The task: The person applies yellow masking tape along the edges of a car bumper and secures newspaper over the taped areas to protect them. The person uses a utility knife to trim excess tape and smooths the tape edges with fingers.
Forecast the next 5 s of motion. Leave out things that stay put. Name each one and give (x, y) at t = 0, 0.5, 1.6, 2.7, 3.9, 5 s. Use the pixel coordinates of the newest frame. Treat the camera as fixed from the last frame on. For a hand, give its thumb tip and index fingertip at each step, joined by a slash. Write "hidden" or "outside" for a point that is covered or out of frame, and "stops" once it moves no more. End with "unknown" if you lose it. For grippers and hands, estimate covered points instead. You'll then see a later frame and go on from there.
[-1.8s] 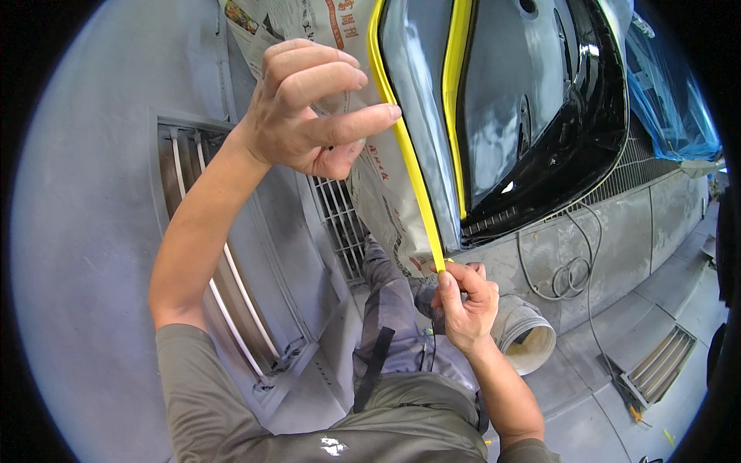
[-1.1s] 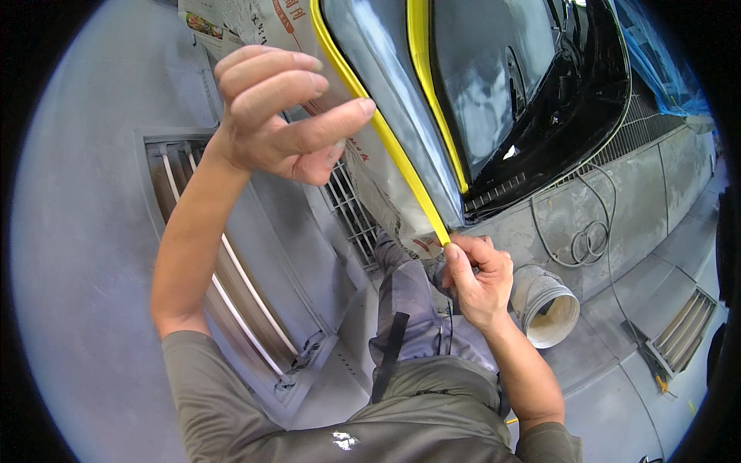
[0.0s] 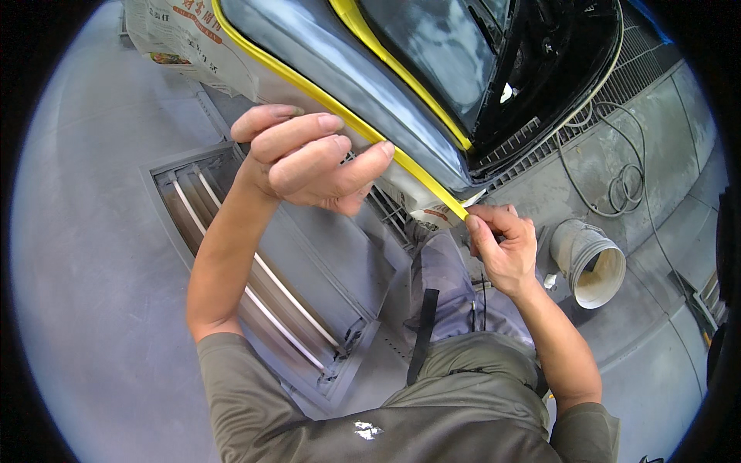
left hand: (371, 199)/(387, 156) (365, 197)/(390, 176) (419, 224)/(406, 156) (445, 231)/(447, 192) (447, 173)/(387, 135) (504, 226)/(499, 215)
right hand: (465, 219)/(463, 216) (459, 221)/(456, 213) (485, 223)/(468, 197) (471, 203)/(454, 190) (492, 204)/(496, 209) (488, 228)/(500, 223)

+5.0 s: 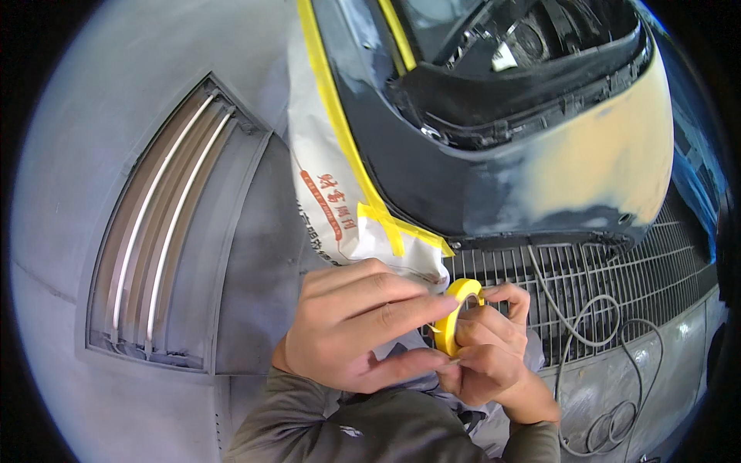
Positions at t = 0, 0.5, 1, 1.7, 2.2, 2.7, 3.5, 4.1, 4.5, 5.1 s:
yellow masking tape roll: (461, 317) (468, 279) (471, 274) (483, 273) (499, 273) (510, 267) (507, 254) (456, 276) (452, 269) (457, 293)
left hand: (443, 345)/(443, 304) (337, 175)/(322, 177) (326, 174)/(342, 172) (351, 250)/(376, 203) (379, 279)/(393, 220) (396, 294)/(401, 224) (412, 287)/(421, 233) (418, 267)/(419, 231) (404, 275)/(420, 253) (350, 261)/(374, 214)
right hand: (417, 355)/(441, 354) (448, 295)/(423, 259) (441, 293)/(418, 248) (455, 288)/(427, 248) (468, 286)/(436, 242) (476, 271)/(446, 234) (472, 263)/(481, 264) (443, 257)/(450, 263) (464, 258)/(452, 260) (465, 288)/(459, 288)

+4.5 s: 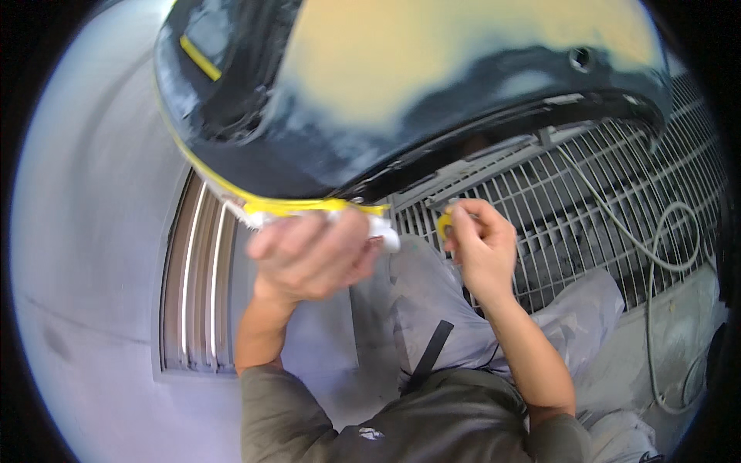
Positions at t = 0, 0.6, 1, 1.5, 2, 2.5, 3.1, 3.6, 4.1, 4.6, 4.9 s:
yellow masking tape roll: (447, 226) (470, 249) (440, 272) (369, 270) (392, 268) (390, 306) (402, 187) hidden hidden outside outside
left hand: (368, 249)/(365, 223) (326, 250)/(324, 202) (345, 301)/(310, 257) (234, 185)/(219, 193) (282, 188)/(214, 152) (367, 217)/(287, 165) (216, 142)/(177, 80) (183, 36)/(186, 17) (193, 18)/(192, 1) (190, 19)/(188, 11) (199, 19)/(197, 7)
right hand: (455, 209)/(446, 215) (477, 242)/(472, 243) (443, 295)/(422, 248) (364, 281)/(359, 256) (378, 241)/(381, 244) (393, 339)/(363, 338) (424, 245)/(333, 280) unknown

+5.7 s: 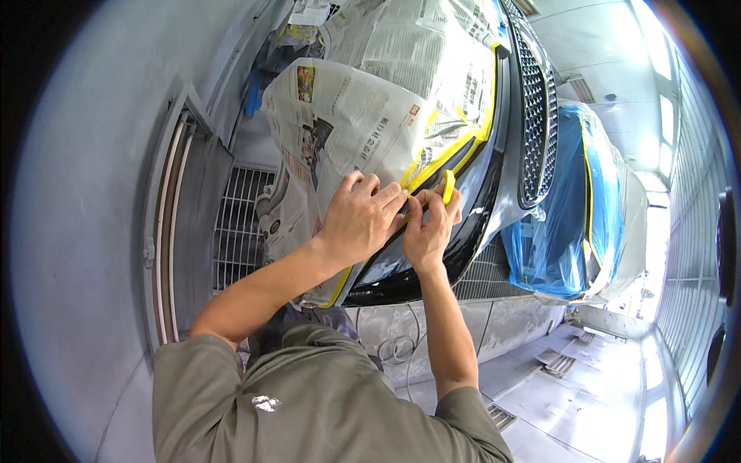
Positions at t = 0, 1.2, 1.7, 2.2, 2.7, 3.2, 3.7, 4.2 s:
yellow masking tape roll: (446, 188) (419, 240) (452, 209) (484, 179) (512, 150) (451, 171) (422, 159) (429, 83)
left hand: (396, 217)/(403, 194) (401, 256)/(401, 235) (394, 198)/(385, 201) (387, 212)/(393, 192) (412, 217)/(418, 181) (401, 132)/(400, 92) (402, 156)/(400, 144) (357, 76)/(357, 81)
right hand: (411, 199)/(416, 196) (430, 281)/(408, 272) (436, 178)/(439, 180) (427, 173)/(433, 180) (488, 131)/(487, 132) (451, 177)/(445, 154) (407, 176)/(422, 141) (402, 71)/(407, 70)

